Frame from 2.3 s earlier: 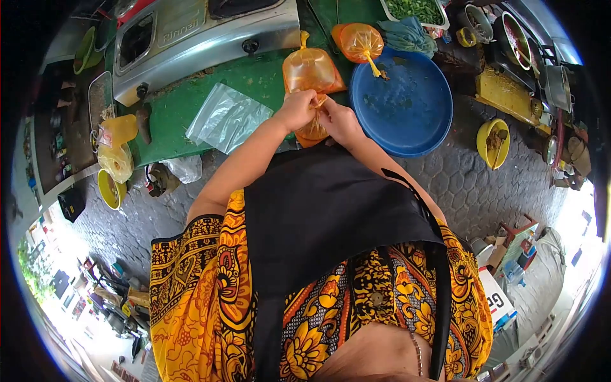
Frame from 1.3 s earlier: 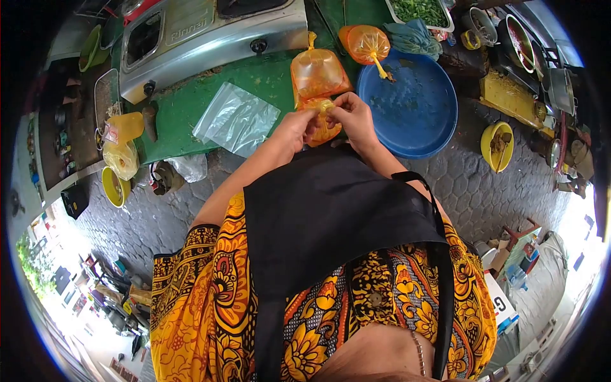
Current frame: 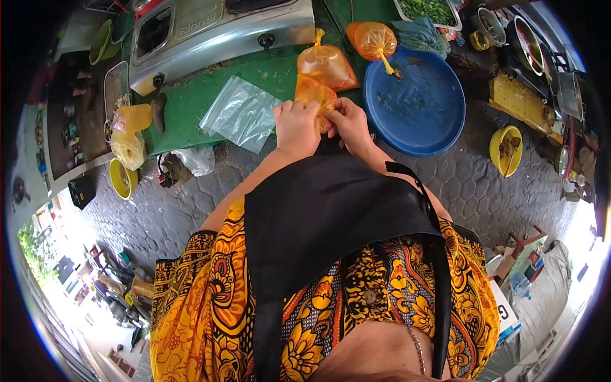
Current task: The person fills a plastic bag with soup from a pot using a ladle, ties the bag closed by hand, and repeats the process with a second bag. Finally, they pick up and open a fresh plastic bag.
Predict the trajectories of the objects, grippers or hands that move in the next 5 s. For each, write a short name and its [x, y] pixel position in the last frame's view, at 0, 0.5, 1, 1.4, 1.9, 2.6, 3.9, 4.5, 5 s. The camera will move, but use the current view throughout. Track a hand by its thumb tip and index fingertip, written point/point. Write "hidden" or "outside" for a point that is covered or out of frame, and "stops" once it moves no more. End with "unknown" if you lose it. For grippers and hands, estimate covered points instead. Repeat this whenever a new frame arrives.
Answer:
plastic bag of orange soup: [316, 98] [327, 103] [328, 104] [328, 101] [323, 102] [321, 108] [330, 119] [331, 117] [330, 104]
left hand: [316, 120]/[314, 110] [324, 128]/[327, 121] [326, 126]/[334, 120] [329, 113]/[332, 107] [324, 108]/[322, 101] [319, 111]/[319, 102] [325, 112]/[324, 107] [329, 109]/[329, 103] [335, 110]/[335, 100]
right hand: [328, 111]/[330, 111] [335, 115]/[338, 117] [331, 114]/[329, 112] [333, 120]/[329, 112] [327, 107]/[325, 96] [328, 107]/[326, 109] [335, 108]/[337, 103] [335, 110]/[339, 103] [335, 124]/[341, 125]

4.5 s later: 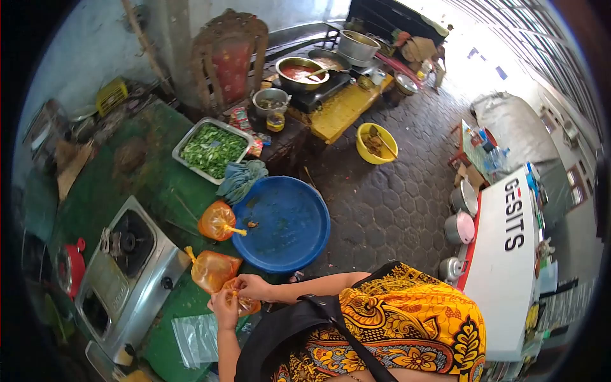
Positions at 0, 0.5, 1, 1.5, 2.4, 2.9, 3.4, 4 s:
plastic bag of orange soup: [243, 301] [235, 293] [237, 304] [226, 302] stops
right hand: [239, 295]/[237, 289] [251, 299]/[256, 296] [239, 294]/[243, 295] [241, 285]/[243, 291] [247, 289]/[248, 284] [241, 288]/[245, 286] [245, 290]/[250, 292] [242, 294]/[245, 297]

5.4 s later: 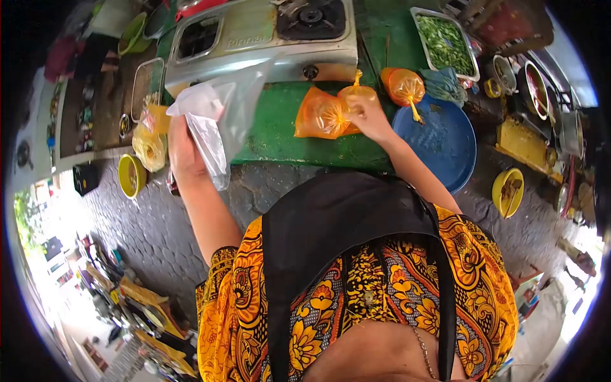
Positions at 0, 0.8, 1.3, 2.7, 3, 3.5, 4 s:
clear plastic bag: [218, 117] [447, 118] [466, 171] [533, 206] [535, 193] [543, 162] [542, 154]
left hand: [180, 109]/[189, 94] [392, 82]/[382, 66] [483, 184]/[478, 182] [542, 199]/[539, 202] [548, 188]/[545, 191] [549, 161]/[547, 158] [548, 150]/[549, 139]
right hand: [353, 111]/[354, 98] [478, 165]/[478, 162] [480, 193]/[484, 196] [545, 220]/[544, 215] [544, 202]/[542, 200] [550, 172]/[550, 170] [550, 163]/[553, 151]

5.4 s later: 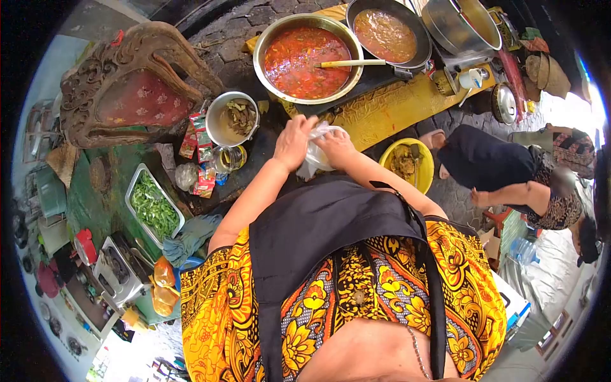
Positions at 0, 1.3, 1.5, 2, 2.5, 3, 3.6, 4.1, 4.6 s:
clear plastic bag: [318, 148] [292, 134] [291, 146] [300, 158] [284, 136] [276, 109] [280, 92] [281, 92] [274, 103]
long-handled metal ladle: [347, 63] [347, 63] [347, 63] [344, 62] [331, 57] [340, 63] [357, 49] [350, 64] [354, 70]
left hand: [306, 135]/[311, 128] [271, 135]/[274, 122] [269, 152]/[274, 134] [283, 172]/[290, 151] [279, 152]/[263, 137] [273, 124]/[253, 110] [279, 101]/[256, 93] [284, 99]/[258, 92] [275, 116]/[250, 104]
right hand: [328, 153]/[317, 141] [330, 112]/[327, 106] [365, 89]/[366, 85] [370, 57]/[370, 62] [340, 55]/[338, 54] [364, 62]/[361, 59] [399, 53]/[394, 48] [390, 82]/[385, 73] [374, 80]/[374, 74]

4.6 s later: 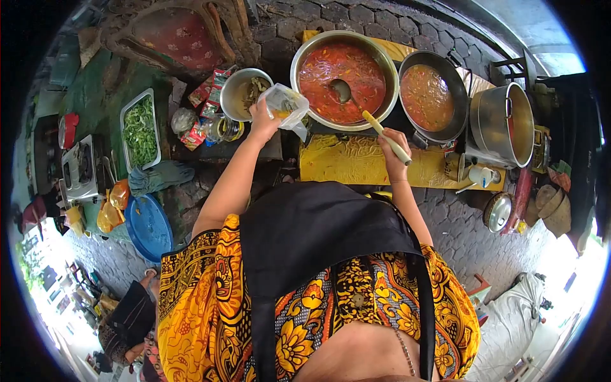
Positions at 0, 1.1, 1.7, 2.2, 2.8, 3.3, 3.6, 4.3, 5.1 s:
clear plastic bag: [286, 107] [303, 103] [294, 101] [288, 104] [302, 95] [312, 92] [311, 92] [305, 99] [300, 102]
long-handled metal ladle: [371, 120] [381, 118] [370, 120] [392, 94] [388, 101] [405, 103] [383, 117] [387, 107] [387, 120]
left hand: [280, 119]/[265, 96] [296, 111]/[280, 91] [289, 113]/[272, 89] [285, 118]/[265, 92] [295, 108]/[279, 81] [308, 97]/[288, 73] [308, 95]/[289, 71] [301, 110]/[282, 84] [294, 112]/[279, 89]
right hand: [384, 139]/[386, 134] [420, 146]/[419, 138] [394, 157]/[396, 148] [397, 109]/[400, 105] [416, 118]/[415, 115] [450, 132]/[447, 125] [417, 143]/[417, 134] [404, 126]/[406, 121] [418, 155]/[420, 145]

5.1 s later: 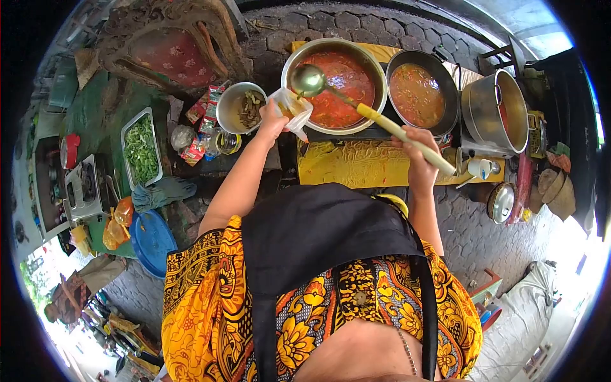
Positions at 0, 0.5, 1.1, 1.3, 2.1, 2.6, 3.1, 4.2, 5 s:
clear plastic bag: [292, 110] [288, 120] [289, 119] [291, 116] [290, 116] [282, 120] [283, 121] [292, 115] [282, 121]
long-handled metal ladle: [369, 114] [373, 106] [364, 111] [370, 108] [340, 133] [372, 120] [359, 130] [344, 126] [352, 113]
left hand: [287, 120]/[271, 100] [284, 131]/[267, 109] [285, 130]/[268, 109] [289, 126]/[271, 105] [291, 123]/[269, 104] [282, 132]/[260, 110] [282, 132]/[260, 111] [292, 124]/[271, 103] [285, 133]/[263, 112]
right hand: [406, 146]/[407, 136] [384, 122]/[387, 117] [396, 126]/[395, 124] [407, 128]/[405, 123] [373, 167]/[371, 160] [387, 138]/[389, 133] [389, 139]/[387, 136] [379, 153]/[378, 147] [370, 127]/[370, 124]

